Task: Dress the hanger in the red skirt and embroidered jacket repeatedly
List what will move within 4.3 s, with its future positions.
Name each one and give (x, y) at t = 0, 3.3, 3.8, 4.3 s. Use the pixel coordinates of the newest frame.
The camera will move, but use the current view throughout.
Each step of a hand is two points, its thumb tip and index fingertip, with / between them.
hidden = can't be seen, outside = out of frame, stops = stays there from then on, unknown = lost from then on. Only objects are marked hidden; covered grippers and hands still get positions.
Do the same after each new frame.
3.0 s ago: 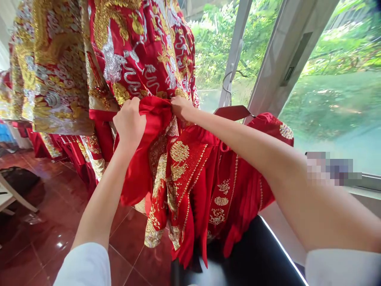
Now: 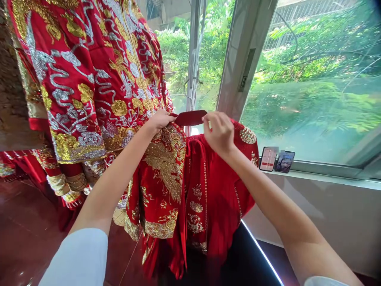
dark red hanger with metal hook: (190, 118) (200, 117) stops
left hand: (177, 120)/(178, 122) (195, 126)/(196, 100) (198, 128)/(195, 96) (193, 128)/(195, 101)

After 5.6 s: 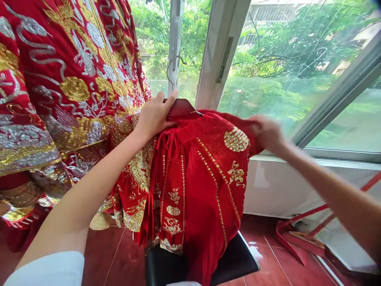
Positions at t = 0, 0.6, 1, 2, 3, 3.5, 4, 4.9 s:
red jacket with gold phoenix embroidery: (136, 171) (179, 154) (175, 163) (174, 168) (177, 172) (171, 180) (171, 170) (174, 165)
dark red hanger with metal hook: (180, 107) (173, 107) stops
left hand: (175, 122)/(175, 93) (216, 151)/(234, 127) (205, 157)/(209, 148) (152, 100)/(137, 111) (149, 178)/(146, 182) (168, 182)/(169, 183) (165, 202)/(166, 203) (166, 194)/(166, 193)
right hand: (252, 123)/(251, 120) (262, 128)/(254, 123) (218, 186)/(196, 162) (199, 105)/(197, 113) (186, 176)/(197, 162) (169, 179)/(165, 161) (177, 192)/(177, 187) (160, 171)/(159, 171)

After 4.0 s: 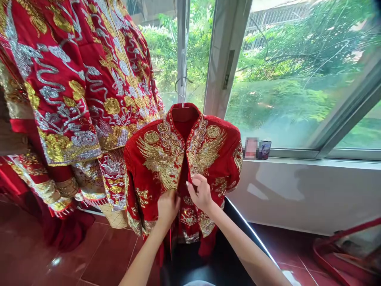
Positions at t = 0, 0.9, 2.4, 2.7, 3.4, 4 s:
red jacket with gold phoenix embroidery: (183, 167) (186, 165) (186, 152) stops
left hand: (179, 197)/(180, 198) (179, 191)/(180, 191) (179, 225)/(173, 218) (184, 224)/(179, 221) (187, 224)/(184, 226) (186, 222)/(181, 221)
right hand: (189, 183)/(189, 179) (174, 168)/(173, 169) (190, 225)/(195, 229) (189, 227)/(195, 232) (189, 224)/(193, 231) (186, 219)/(191, 226)

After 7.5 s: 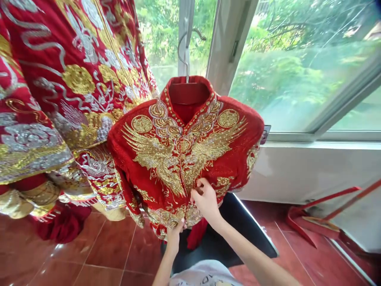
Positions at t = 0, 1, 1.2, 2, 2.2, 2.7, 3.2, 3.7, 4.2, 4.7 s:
red jacket with gold phoenix embroidery: (183, 159) (185, 160) (186, 158) (186, 167) (185, 166) (186, 172) (190, 170) (190, 169) (186, 159) (186, 158)
left hand: (183, 219)/(182, 222) (183, 227)/(183, 229) (184, 228)/(184, 230) (185, 225)/(186, 230) (186, 225)/(184, 229) (175, 230)/(174, 220) (142, 116)/(128, 114) (144, 114)/(137, 114) (181, 131)/(162, 122) (180, 137)/(162, 127)
right hand: (190, 192)/(197, 189) (184, 196)/(180, 195) (180, 195)/(180, 194) (189, 149)/(201, 147) (194, 130)/(206, 131) (230, 111)/(237, 97) (243, 103)/(243, 117) (237, 120)/(241, 112) (190, 148)/(196, 146) (186, 163)/(193, 163)

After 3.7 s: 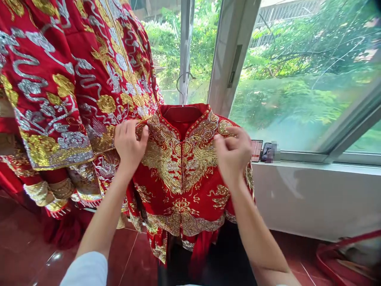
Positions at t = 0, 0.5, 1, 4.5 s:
red jacket with gold phoenix embroidery: (184, 175) (182, 166) (183, 166) hidden
left hand: (148, 127)/(143, 127) (177, 142)/(162, 134) (175, 147)/(162, 137) unknown
right hand: (220, 135)/(224, 129) (184, 157)/(190, 155) (182, 170)/(188, 171) unknown

